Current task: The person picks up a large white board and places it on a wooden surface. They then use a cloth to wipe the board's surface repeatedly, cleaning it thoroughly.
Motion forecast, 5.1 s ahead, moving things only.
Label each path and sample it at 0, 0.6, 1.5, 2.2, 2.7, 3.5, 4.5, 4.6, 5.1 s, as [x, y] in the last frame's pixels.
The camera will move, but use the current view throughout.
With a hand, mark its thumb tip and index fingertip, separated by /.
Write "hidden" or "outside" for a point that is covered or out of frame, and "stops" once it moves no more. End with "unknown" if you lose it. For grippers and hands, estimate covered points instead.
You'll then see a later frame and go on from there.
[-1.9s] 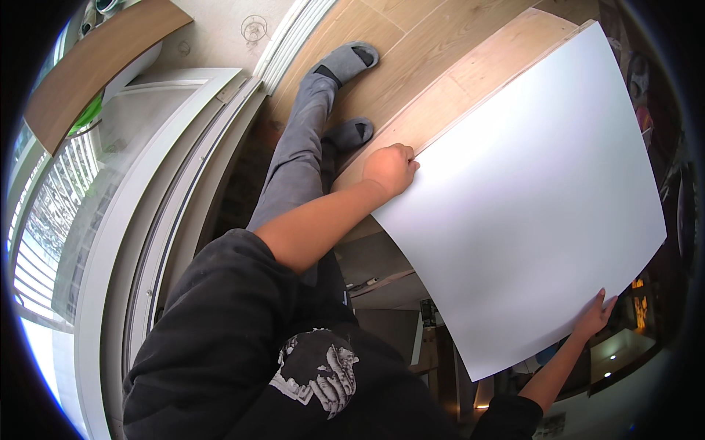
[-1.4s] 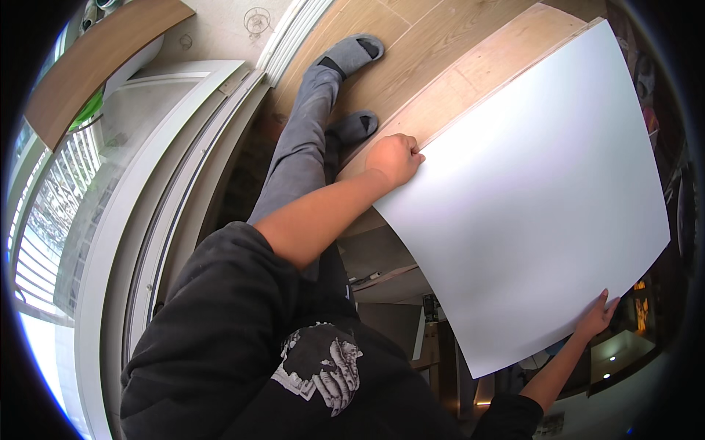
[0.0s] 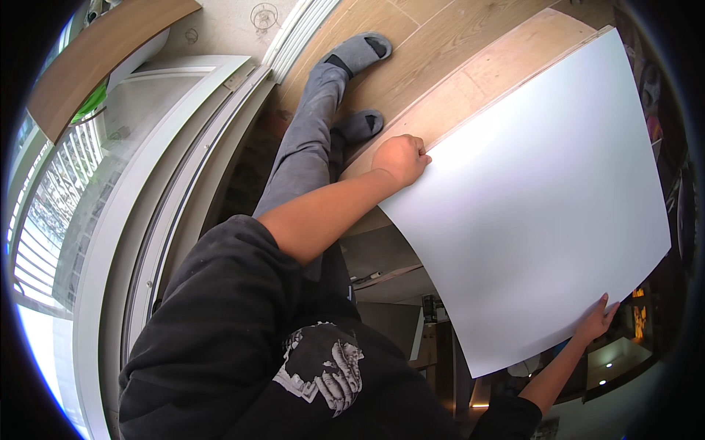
large white laminate board: [538, 209] [537, 209] [542, 208] [543, 206] [534, 208] [534, 207] [532, 196] [532, 194] [536, 185]
left hand: [427, 160]/[418, 158] [426, 160]/[417, 158] [424, 159]/[415, 158] [424, 159]/[415, 157] [377, 176]/[376, 174] [371, 195]/[367, 191] [367, 195]/[365, 193] [368, 194]/[365, 193] [377, 186]/[372, 184]
right hand: [607, 295]/[615, 300] [607, 295]/[616, 300] [606, 294]/[614, 299] [606, 292]/[617, 296] [608, 290]/[618, 296] [607, 291]/[616, 297] [601, 281]/[612, 287] [599, 278]/[611, 284] [591, 267]/[605, 276]

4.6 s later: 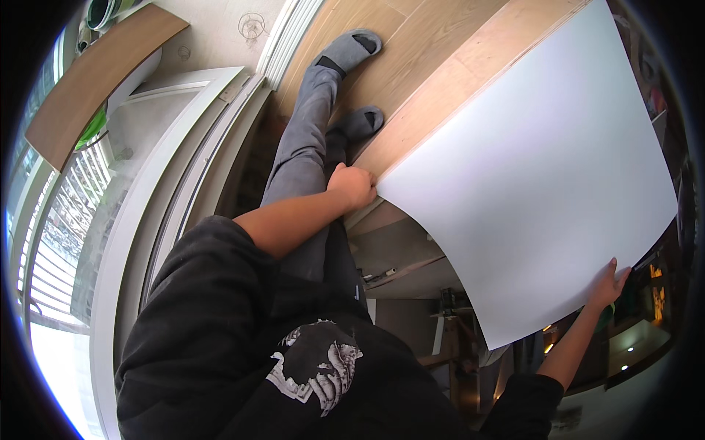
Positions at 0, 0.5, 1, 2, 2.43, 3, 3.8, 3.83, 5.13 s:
large white laminate board: [538, 176] [540, 167] [547, 161] [558, 168] [549, 161] [557, 147] [553, 151] [551, 149] [540, 125]
left hand: [370, 191]/[367, 190] [378, 182]/[373, 181] [422, 145]/[422, 132] [504, 55]/[501, 40] [492, 45]/[483, 30] [508, 57]/[487, 43] [484, 28]/[469, 18] [483, 24]/[468, 14] [497, 25]/[479, 13]
right hand: [615, 259]/[627, 265] [605, 249]/[621, 257] [600, 243]/[617, 251] [591, 242]/[611, 249] [588, 232]/[608, 240] [580, 227]/[600, 231] [580, 221]/[599, 224] [581, 219]/[599, 222] [564, 186]/[567, 190]

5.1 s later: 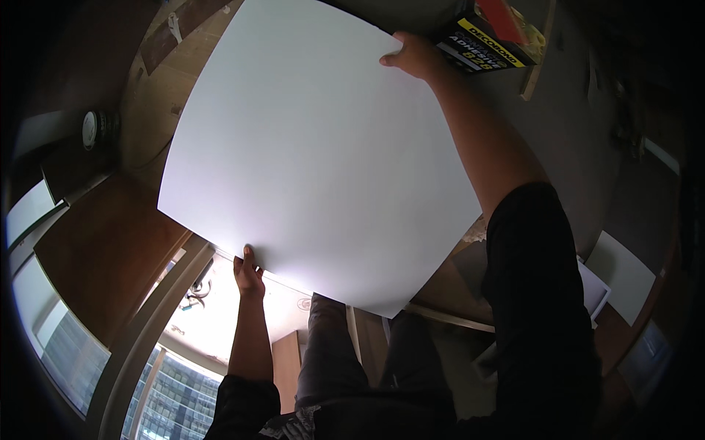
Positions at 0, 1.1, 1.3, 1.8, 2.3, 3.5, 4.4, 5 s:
large white laminate board: [314, 148] [334, 166] [330, 162] [320, 167] [317, 159] [321, 155] stops
left hand: [247, 245]/[249, 245] [258, 258]/[260, 261] [268, 265]/[271, 269] [273, 266]/[276, 271] [271, 267]/[275, 272] [281, 248]/[263, 243] [294, 162]/[267, 141] unknown
right hand: [383, 57]/[398, 31] [394, 58]/[414, 36] [397, 54]/[414, 35] [393, 58]/[407, 44] [392, 62]/[410, 43] [380, 68]/[389, 44] unknown

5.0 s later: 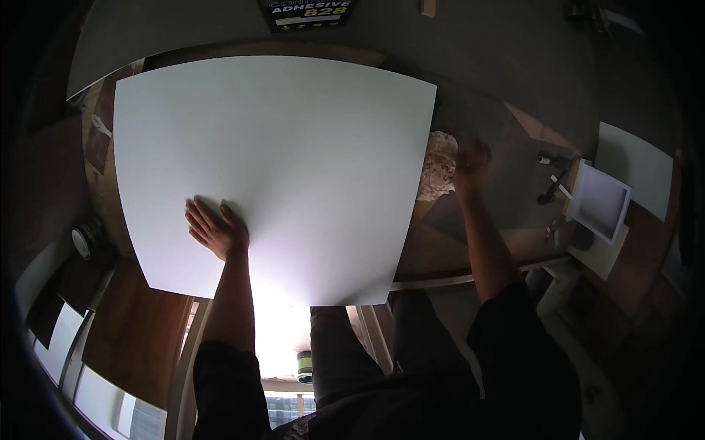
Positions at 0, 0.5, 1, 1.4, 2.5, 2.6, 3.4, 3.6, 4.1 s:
crumpled off-white cloth: [438, 165] [443, 166] [452, 153] [447, 150] [387, 183] [376, 219] [388, 169] [355, 234] [388, 106]
right hand: [457, 148]/[468, 133] [472, 174]/[471, 170] [460, 207]/[462, 205] [459, 173]/[463, 180] [354, 195]/[367, 163] [345, 236]/[350, 206] [354, 178]/[363, 148] [334, 250]/[326, 226] [351, 96]/[370, 72]

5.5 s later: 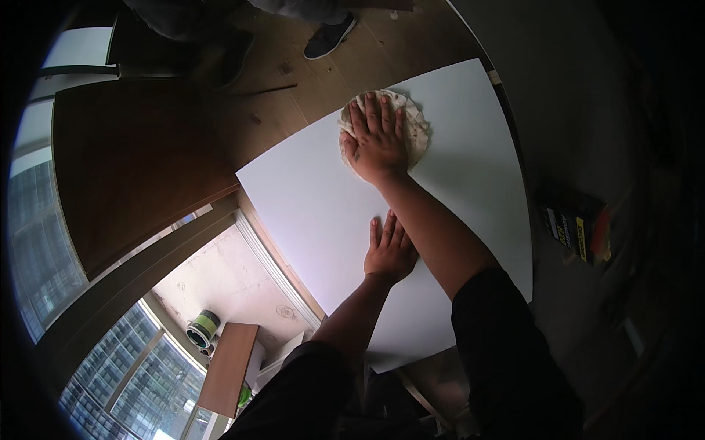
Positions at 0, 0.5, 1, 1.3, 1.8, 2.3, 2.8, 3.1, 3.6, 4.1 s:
crumpled off-white cloth: [386, 132] [309, 176] [492, 140] [511, 262] [435, 164] [475, 145] [511, 243] [503, 302] [487, 206] hidden
right hand: [347, 134]/[355, 101] [282, 200]/[273, 169] [468, 124]/[488, 104] [494, 250]/[512, 235] [404, 173]/[409, 143] [454, 135]/[470, 112] [502, 234]/[516, 221] [501, 284]/[518, 275] [463, 202]/[478, 181] unknown

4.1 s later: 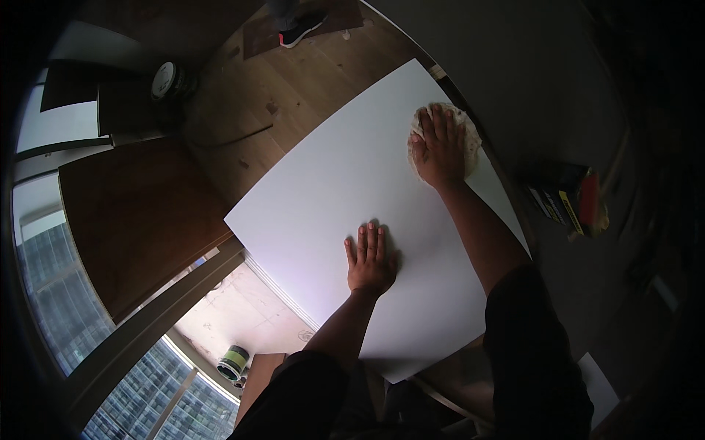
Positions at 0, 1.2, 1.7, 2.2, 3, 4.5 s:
crumpled off-white cloth: hidden [269, 206] [385, 141] [460, 258] [422, 111] [441, 271]

